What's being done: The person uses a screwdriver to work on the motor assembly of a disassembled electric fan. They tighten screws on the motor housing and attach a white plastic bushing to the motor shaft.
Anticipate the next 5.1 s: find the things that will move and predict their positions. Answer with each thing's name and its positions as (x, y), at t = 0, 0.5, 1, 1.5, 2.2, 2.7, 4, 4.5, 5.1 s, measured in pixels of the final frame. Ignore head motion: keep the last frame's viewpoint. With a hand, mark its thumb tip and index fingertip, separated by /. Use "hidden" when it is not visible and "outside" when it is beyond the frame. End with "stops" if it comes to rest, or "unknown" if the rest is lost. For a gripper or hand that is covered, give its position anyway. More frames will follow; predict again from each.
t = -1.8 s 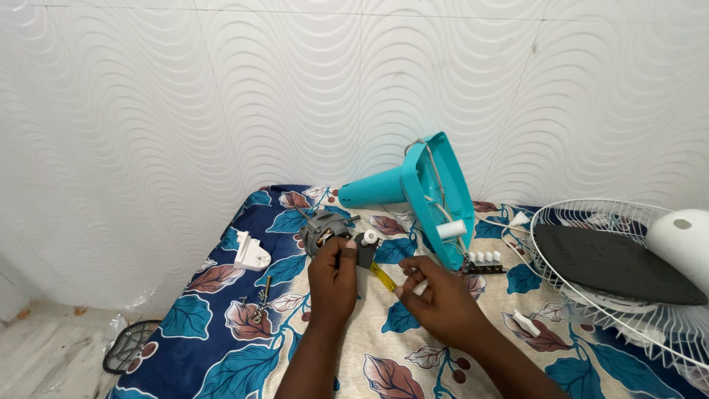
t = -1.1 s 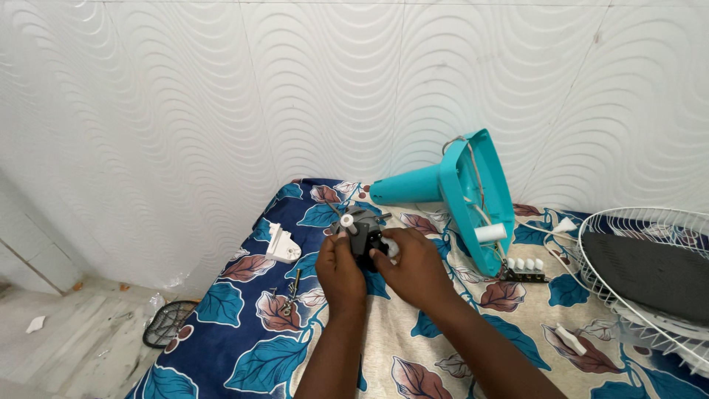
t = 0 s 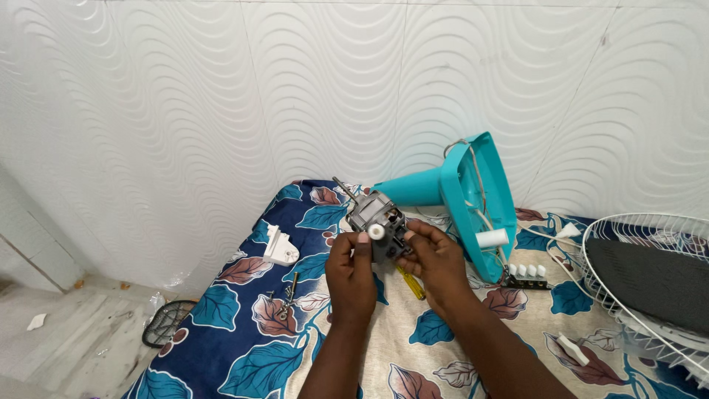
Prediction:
black gearbox cover with white knob: (378, 236) (382, 237) (387, 231) (399, 234) (423, 235) (406, 241) (393, 238) stops
left hand: (363, 237)/(371, 245) (368, 235)/(376, 233) (370, 236)/(384, 236) (376, 235)/(391, 239) (373, 239)/(379, 237) (367, 239)/(376, 235) (374, 236)/(375, 234) (371, 241)/(369, 237) (361, 247)/(362, 232)
right hand: (410, 237)/(407, 227) (415, 236)/(408, 231) (405, 247)/(405, 226) (399, 245)/(406, 218) (434, 232)/(428, 226) (408, 244)/(408, 234) (392, 250)/(399, 220) (390, 252)/(402, 222) (388, 252)/(388, 235)

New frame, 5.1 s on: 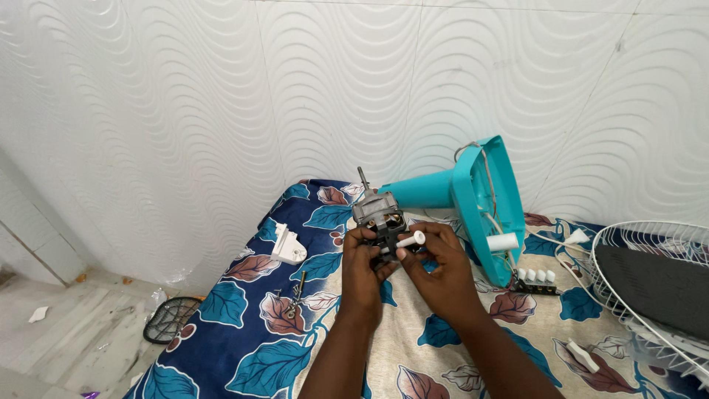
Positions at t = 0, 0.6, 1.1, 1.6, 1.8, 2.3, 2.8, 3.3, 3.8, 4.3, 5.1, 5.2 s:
grey metal fan motor: (378, 215) (379, 216) (392, 215) (393, 216) (397, 218) (396, 220) (390, 221) stops
black gearbox cover with white knob: (407, 242) (410, 241) (416, 235) (408, 244) (410, 242) (406, 247) (399, 252) (395, 255) (393, 255) (399, 253) stops
left hand: (372, 248)/(373, 233) (384, 247)/(362, 235) (394, 242)/(377, 219) (378, 235)/(376, 224) (379, 233)/(384, 230) (381, 241)/(384, 232) (382, 239)/(389, 235) (378, 242)/(386, 238) (375, 245)/(384, 239) (383, 253)/(387, 237) stops
right hand: (400, 255)/(400, 237) (403, 253)/(404, 237) (412, 249)/(411, 234) (405, 256)/(404, 240) (406, 256)/(405, 242) (397, 270)/(398, 246) (393, 271)/(401, 247) (391, 273)/(401, 243) (399, 273)/(402, 247) (400, 272)/(404, 242) (389, 274)/(397, 240) (389, 273)/(399, 239)

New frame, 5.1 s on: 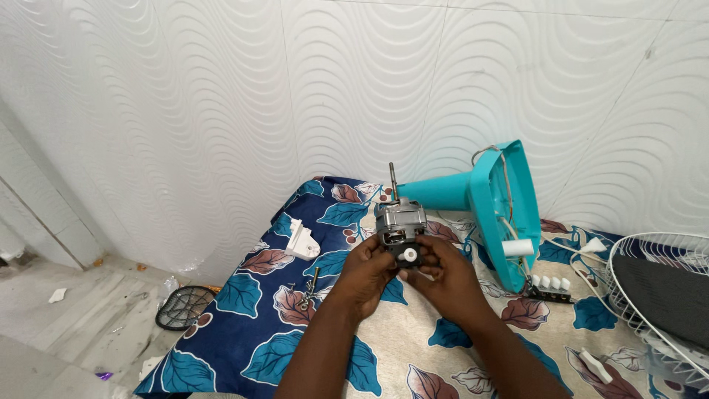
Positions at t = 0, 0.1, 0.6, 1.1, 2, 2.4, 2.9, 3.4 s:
left hand: (397, 254)/(398, 236) (399, 255)/(400, 236) (398, 256)/(399, 234) (398, 257)/(400, 236) (298, 261)/(301, 248) (293, 276)/(298, 264) (297, 283)/(291, 282) (298, 274)/(303, 265)

